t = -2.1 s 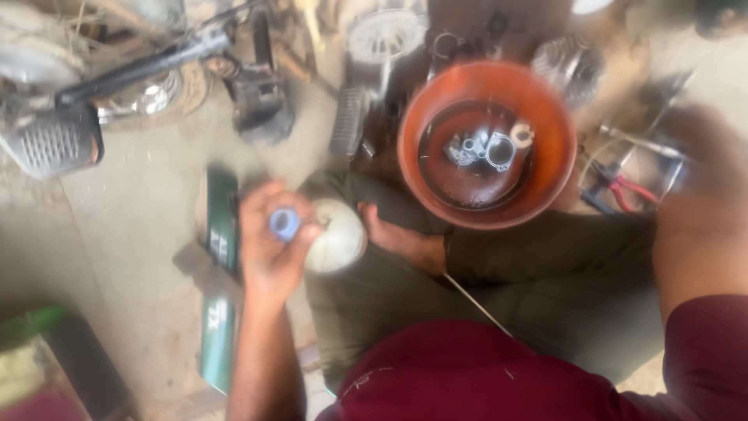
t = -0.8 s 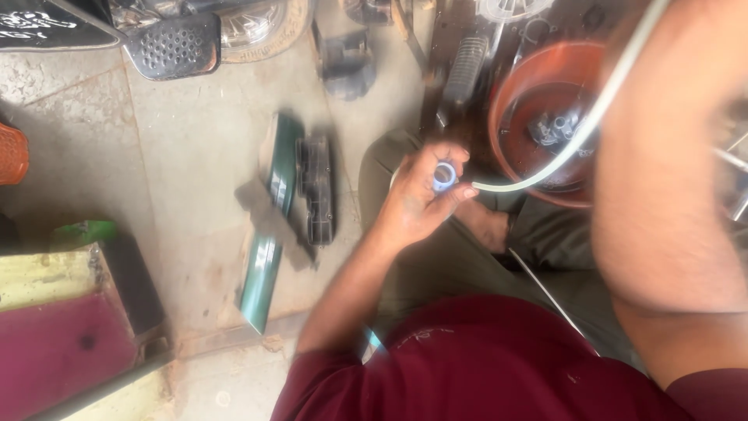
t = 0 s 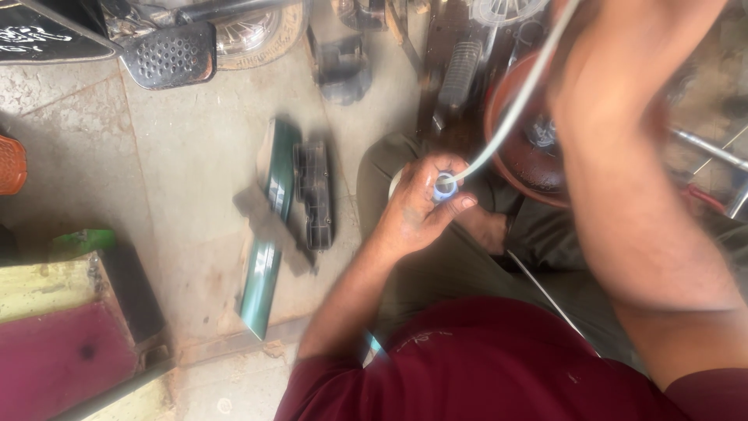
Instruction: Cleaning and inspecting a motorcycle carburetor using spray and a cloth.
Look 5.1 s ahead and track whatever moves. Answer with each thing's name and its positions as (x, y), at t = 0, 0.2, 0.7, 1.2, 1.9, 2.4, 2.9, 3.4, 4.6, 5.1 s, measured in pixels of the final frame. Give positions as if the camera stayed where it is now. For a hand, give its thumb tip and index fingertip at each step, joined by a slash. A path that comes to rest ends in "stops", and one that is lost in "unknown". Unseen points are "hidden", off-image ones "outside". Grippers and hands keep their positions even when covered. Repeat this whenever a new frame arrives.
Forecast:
translucent plastic spray bottle: (423, 188) (429, 186) (430, 206) (430, 206) (431, 210) (432, 207) (433, 205) (442, 211) (431, 216) (435, 217)
white and blue trigger spray head with dip tube: (532, 82) (489, 49) (444, 152) (439, 156) (451, 147) (452, 151) (449, 164) (445, 182) (410, 189) (414, 189)
left hand: (474, 199)/(460, 169) (470, 194)/(454, 166) (452, 194)/(441, 165) (445, 196)/(443, 173) (447, 197)/(436, 168) (454, 196)/(428, 159) (418, 174)/(432, 152) (424, 183)/(446, 161) (396, 196)/(408, 176) (425, 218)/(423, 186)
right hand: outside (497, 98)/(522, 52) (458, 184)/(440, 144) (456, 183)/(434, 150) (432, 190)/(436, 159) (443, 216)/(453, 167) (542, 160)/(538, 161) (484, 182)/(474, 152) (427, 223)/(442, 184) (433, 226)/(422, 181)

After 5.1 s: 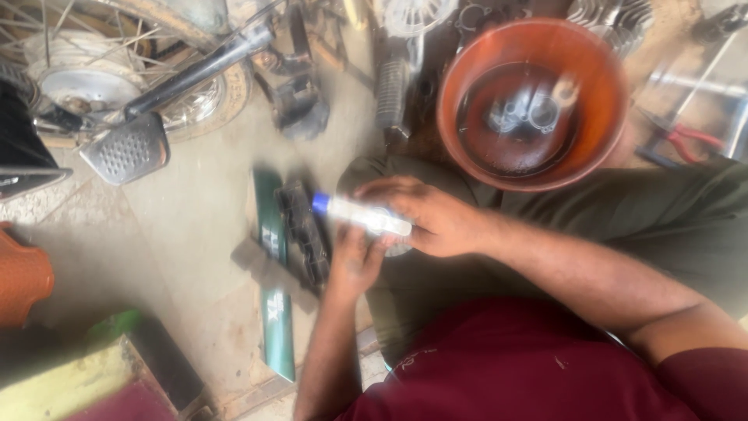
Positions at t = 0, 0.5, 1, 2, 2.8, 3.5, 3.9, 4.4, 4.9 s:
translucent plastic spray bottle: (392, 236) (380, 225) (380, 217) (385, 219) (383, 220) (384, 219) (385, 218) (394, 214) (549, 202)
white and blue trigger spray head with dip tube: (363, 215) (400, 199) (422, 182) (423, 187) (429, 181) (433, 177) (431, 179) (430, 188) (652, 151)
left hand: (391, 234)/(377, 207) (320, 145)/(315, 132) (326, 23)/outside outside outside outside outside (294, 26)/(268, 2) (400, 178)/(394, 160)
right hand: (384, 250)/(360, 212) (400, 235)/(389, 207) (418, 219)/(401, 191) (419, 224)/(402, 193) (422, 219)/(406, 192) (426, 215)/(408, 188) (425, 215)/(410, 186) (421, 216)/(415, 163) (624, 177)/(604, 140)

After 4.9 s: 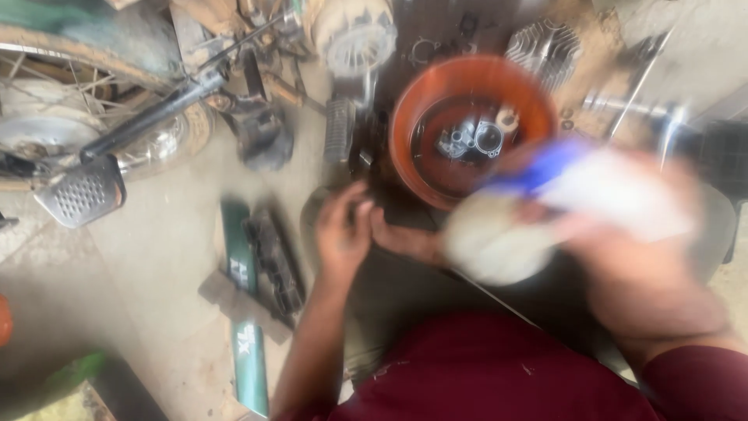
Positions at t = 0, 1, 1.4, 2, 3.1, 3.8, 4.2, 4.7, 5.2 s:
translucent plastic spray bottle: (500, 237) (620, 165) (602, 170) (596, 176) (598, 176) (604, 175) (637, 159) stops
white and blue trigger spray head with dip tube: (596, 187) (571, 122) (543, 123) (534, 129) (549, 128) (539, 133) (535, 133) (529, 134) (521, 134)
silver metal carburetor body: (456, 139) (470, 112) (497, 107) (496, 107) (479, 115) (490, 117) (497, 114) (492, 117) (481, 125)
left hand: (367, 202)/(360, 185) (479, 131)/(457, 93) (504, 130)/(492, 79) (500, 129)/(491, 79) (488, 135)/(474, 95) (495, 141)/(489, 91) (498, 137)/(495, 87) (492, 140)/(488, 92) (483, 146)/(478, 104)
right hand: (569, 214)/(552, 173) (569, 147)/(546, 116) (546, 147)/(528, 118) (539, 151)/(525, 122) (548, 149)/(534, 121) (541, 154)/(524, 133) (537, 150)/(528, 127) (533, 150)/(526, 138) (528, 153)/(527, 141)

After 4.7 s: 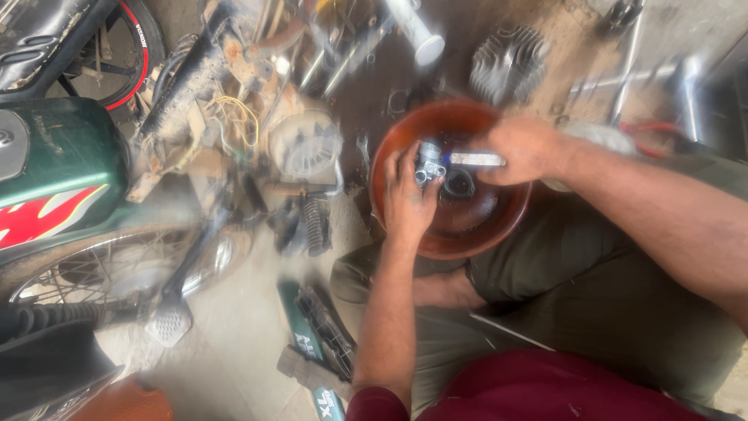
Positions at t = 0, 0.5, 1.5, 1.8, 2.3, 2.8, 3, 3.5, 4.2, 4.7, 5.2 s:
translucent plastic spray bottle: (594, 145) (602, 140) (603, 146) (603, 146) (614, 144) (612, 145) (612, 146) (616, 145) (603, 146) stops
white and blue trigger spray head with dip tube: (473, 159) (471, 158) (471, 164) (469, 165) (476, 166) (472, 169) (471, 169) stops
left hand: (441, 180)/(414, 143) (444, 180)/(418, 147) (446, 183)/(418, 146) (444, 185)/(418, 149) (445, 184)/(419, 148) (444, 185)/(420, 148) (445, 185)/(422, 150) (442, 182)/(415, 150) (442, 182)/(414, 151) (439, 177)/(417, 150) (453, 181)/(432, 155)
right hand: (483, 175)/(475, 162) (483, 174)/(482, 159) (481, 182)/(476, 154) (477, 182)/(475, 157) (485, 184)/(482, 157) (482, 188)/(489, 162) (483, 189)/(486, 163) (484, 193)/(492, 171) (480, 194)/(481, 167) stops

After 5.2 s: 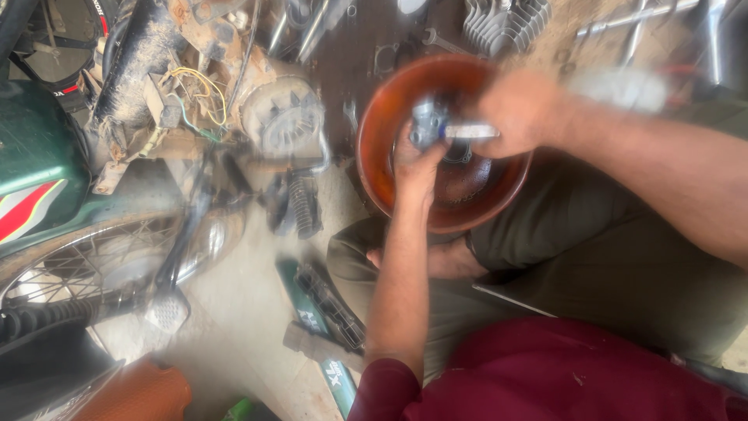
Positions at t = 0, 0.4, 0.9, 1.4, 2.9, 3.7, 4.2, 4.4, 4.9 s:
silver metal carburetor body: (427, 124) (428, 122) (431, 121) (427, 123) (415, 125) stops
left hand: (450, 140)/(424, 113) (451, 143)/(428, 110) (453, 144)/(430, 112) (462, 145)/(420, 100) (412, 123)/(405, 104) (416, 128)/(394, 97) (425, 135)/(400, 100) stops
right hand: (482, 150)/(479, 123) (481, 151)/(475, 124) (479, 150)/(466, 121) (487, 151)/(471, 127) (481, 148)/(479, 120) (476, 138)/(466, 110) (475, 139)/(468, 112) (476, 136)/(471, 110) (473, 140)/(470, 117)

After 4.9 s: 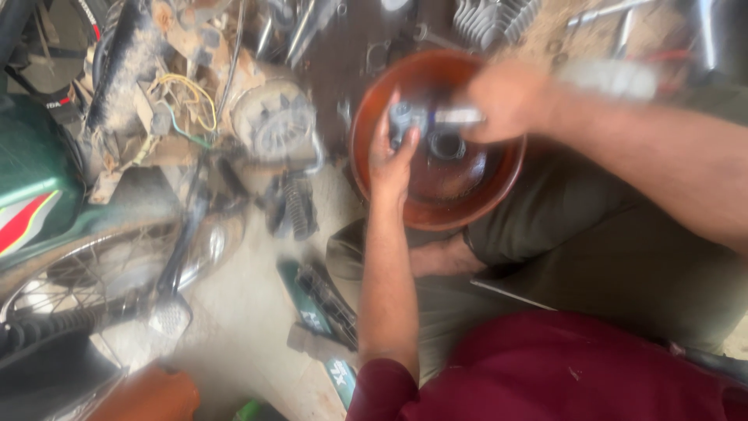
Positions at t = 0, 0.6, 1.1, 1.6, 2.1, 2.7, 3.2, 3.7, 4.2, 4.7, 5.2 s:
white and blue trigger spray head with dip tube: (456, 116) (452, 117) (450, 119) (450, 122) (448, 126) (447, 128) (450, 127) (451, 130) stops
silver metal carburetor body: (406, 122) (406, 123) (409, 125) (409, 124) (412, 125) (414, 127) (417, 127) (418, 129) (422, 129) stops
left hand: (419, 131)/(396, 95) (420, 133)/(399, 99) (424, 137)/(405, 100) (422, 135)/(405, 99) (432, 139)/(412, 97) (430, 140)/(413, 100) (436, 137)/(408, 105) (434, 148)/(407, 102) (428, 143)/(411, 98) (434, 148)/(423, 98) (431, 153)/(428, 108)
right hand: (469, 134)/(466, 110) (466, 136)/(467, 109) (463, 139)/(456, 113) (464, 142)/(460, 114) (465, 144)/(467, 124) (465, 147)/(463, 123) (467, 144)/(452, 119) (466, 147)/(462, 124) (468, 146)/(471, 122) (469, 150)/(482, 131) (467, 152)/(478, 131)

